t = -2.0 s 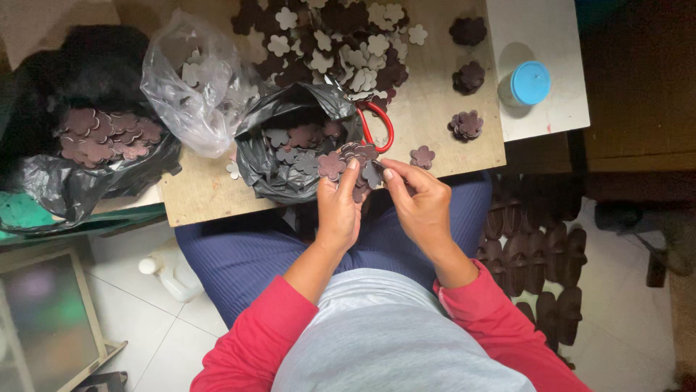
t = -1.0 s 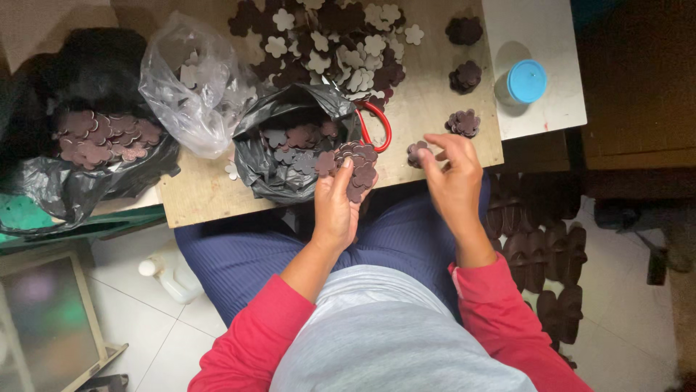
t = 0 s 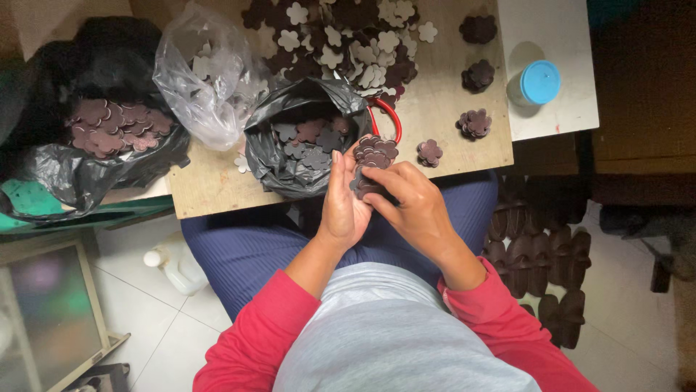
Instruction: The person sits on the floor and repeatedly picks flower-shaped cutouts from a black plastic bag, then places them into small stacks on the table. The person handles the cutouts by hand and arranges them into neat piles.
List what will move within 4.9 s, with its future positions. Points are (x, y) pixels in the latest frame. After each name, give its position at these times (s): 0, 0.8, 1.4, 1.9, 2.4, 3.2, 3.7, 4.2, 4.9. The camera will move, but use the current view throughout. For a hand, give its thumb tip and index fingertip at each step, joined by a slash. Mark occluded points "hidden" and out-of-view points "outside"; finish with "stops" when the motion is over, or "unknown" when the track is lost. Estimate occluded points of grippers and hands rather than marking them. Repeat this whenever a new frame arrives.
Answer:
handful of brown flower cutouts: (372, 163) (369, 164) (358, 160) (363, 162) (335, 149) (345, 153) (351, 152) (354, 155) (352, 161)
left hand: (331, 152)/(370, 137) (344, 157)/(368, 144) (338, 157)/(354, 142) (354, 159)/(362, 146) (326, 151)/(332, 138) (306, 154)/(341, 130) (305, 156)/(347, 128) (338, 160)/(349, 137) (368, 169)/(356, 147)
right hand: (369, 199)/(367, 171) (368, 203)/(374, 173) (420, 162)/(441, 144) (388, 177)/(402, 142) (352, 188)/(391, 127) (346, 189)/(350, 170) (349, 195)/(358, 168) (382, 170)/(370, 157) (374, 172)/(374, 158)

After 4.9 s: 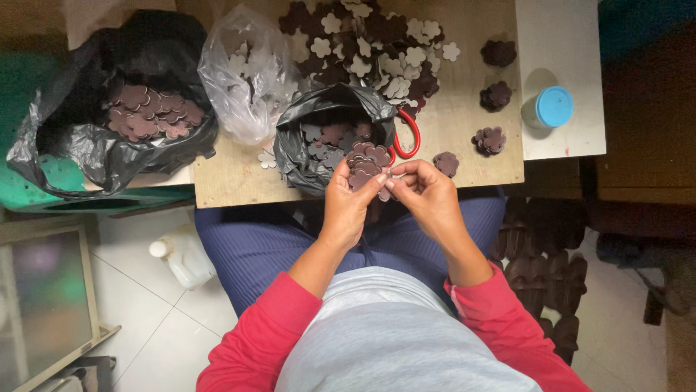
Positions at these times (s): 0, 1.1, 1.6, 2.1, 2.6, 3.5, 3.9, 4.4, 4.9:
stack of brown flower cutouts: (446, 164) (446, 164) (446, 164) (446, 164) (446, 141) (470, 66) stops
left hand: (383, 175)/(373, 154) (353, 166)/(374, 158) (358, 168)/(368, 156) (361, 168)/(364, 157) (360, 173)/(363, 160) (375, 169)/(376, 157) (371, 172)/(376, 155) (365, 171)/(358, 150) (369, 170)/(372, 155)
right hand: (388, 179)/(389, 166) (375, 193)/(380, 166) (374, 199)/(384, 194) (445, 166)/(458, 155) (432, 148)/(439, 122) (397, 176)/(396, 160) (399, 184)/(403, 169) (412, 175)/(416, 162) (399, 181)/(402, 162)

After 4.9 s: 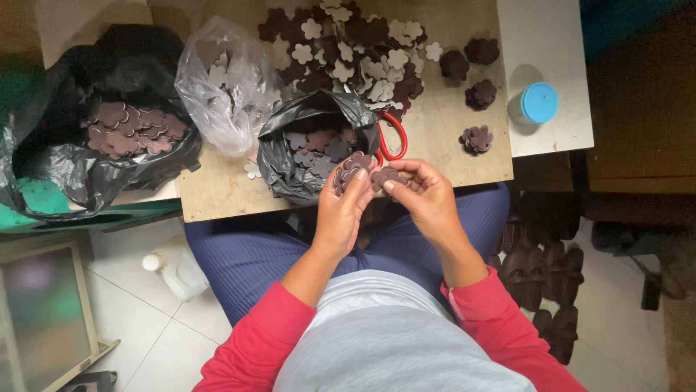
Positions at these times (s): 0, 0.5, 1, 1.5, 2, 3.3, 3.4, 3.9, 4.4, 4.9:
handful of brown flower cutouts: (355, 172) (366, 175) (363, 181) (367, 182) (368, 181) (374, 194) (369, 196) (376, 203) hidden hidden
stack of brown flower cutouts: (385, 180) (416, 174) (421, 171) stops
left hand: (358, 175)/(362, 159) (361, 176)/(372, 159) (358, 174)/(367, 167) (360, 180)/(369, 166) (361, 182)/(369, 167) (359, 178)/(384, 174) (356, 179)/(379, 173) (367, 187)/(376, 170) (317, 144)/(316, 136) (321, 149)/(314, 135)
right hand: (390, 184)/(392, 164) (396, 176)/(405, 156) (375, 196)/(380, 180) (374, 198)/(378, 181) (386, 193)/(396, 189) (391, 184)/(397, 175) (395, 184)/(399, 176) (372, 212)/(379, 185) (420, 170)/(431, 147) (421, 172)/(435, 146)

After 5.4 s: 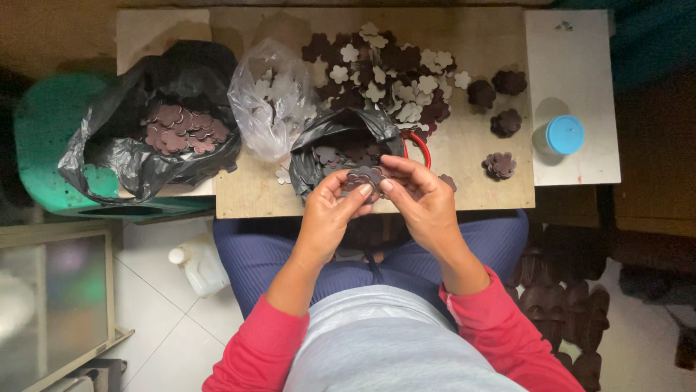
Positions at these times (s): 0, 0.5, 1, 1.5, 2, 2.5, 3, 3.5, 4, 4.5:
stack of brown flower cutouts: (445, 184) (445, 184) (445, 184) (445, 184) (445, 184) (434, 190) (466, 125) (473, 124) stops
small bunch of brown flower cutouts: (364, 182) (369, 188) (367, 195) (376, 204) (363, 198) (355, 197) (369, 210) (386, 198) (380, 203) (393, 208)
left hand: (363, 188)/(366, 177) (362, 192)/(360, 180) (355, 187)/(364, 169) (362, 194)/(375, 176) (349, 190)/(360, 177) (342, 191)/(353, 179) (361, 203)/(370, 191) (381, 208)/(379, 191) (360, 198)/(377, 182) (385, 213)/(382, 185)
right hand: (386, 185)/(386, 162) (402, 196)/(404, 172) (393, 208)/(387, 197) (373, 223)/(380, 194) (450, 183)/(458, 173) (421, 203)/(436, 180) (454, 128)/(463, 106) (396, 206)/(395, 187) (392, 220)/(384, 202) (398, 215)/(397, 205)

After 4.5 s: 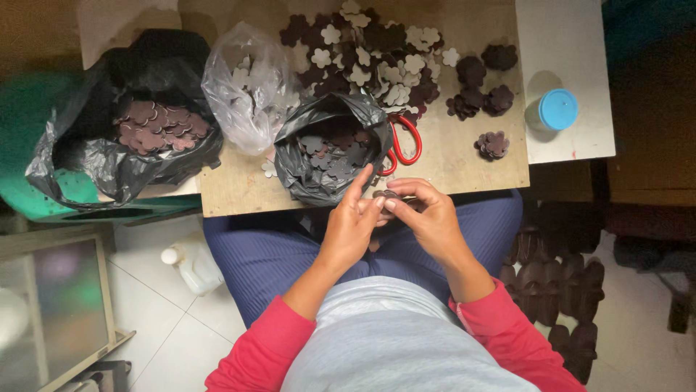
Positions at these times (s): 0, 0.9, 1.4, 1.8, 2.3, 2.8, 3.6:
small bunch of brown flower cutouts: (386, 196) (437, 168) stops
small bunch of brown and gray flower cutouts: hidden hidden (359, 181) (368, 192) (366, 203) (366, 205) (359, 204)
brown flower cutout: hidden hidden hidden hidden (391, 183) (370, 203) (441, 173)
left hand: (379, 201)/(374, 172) (318, 138)/(319, 128) (357, 179)/(367, 175) (366, 196)/(373, 177) (369, 200)/(375, 185) (358, 204)/(368, 175) (361, 207)/(363, 178)
right hand: (392, 203)/(391, 192) (421, 171)/(435, 146) (368, 192)/(373, 165) (382, 192)/(378, 174) (397, 178)/(400, 172) (364, 214)/(372, 189) (446, 170)/(454, 152)

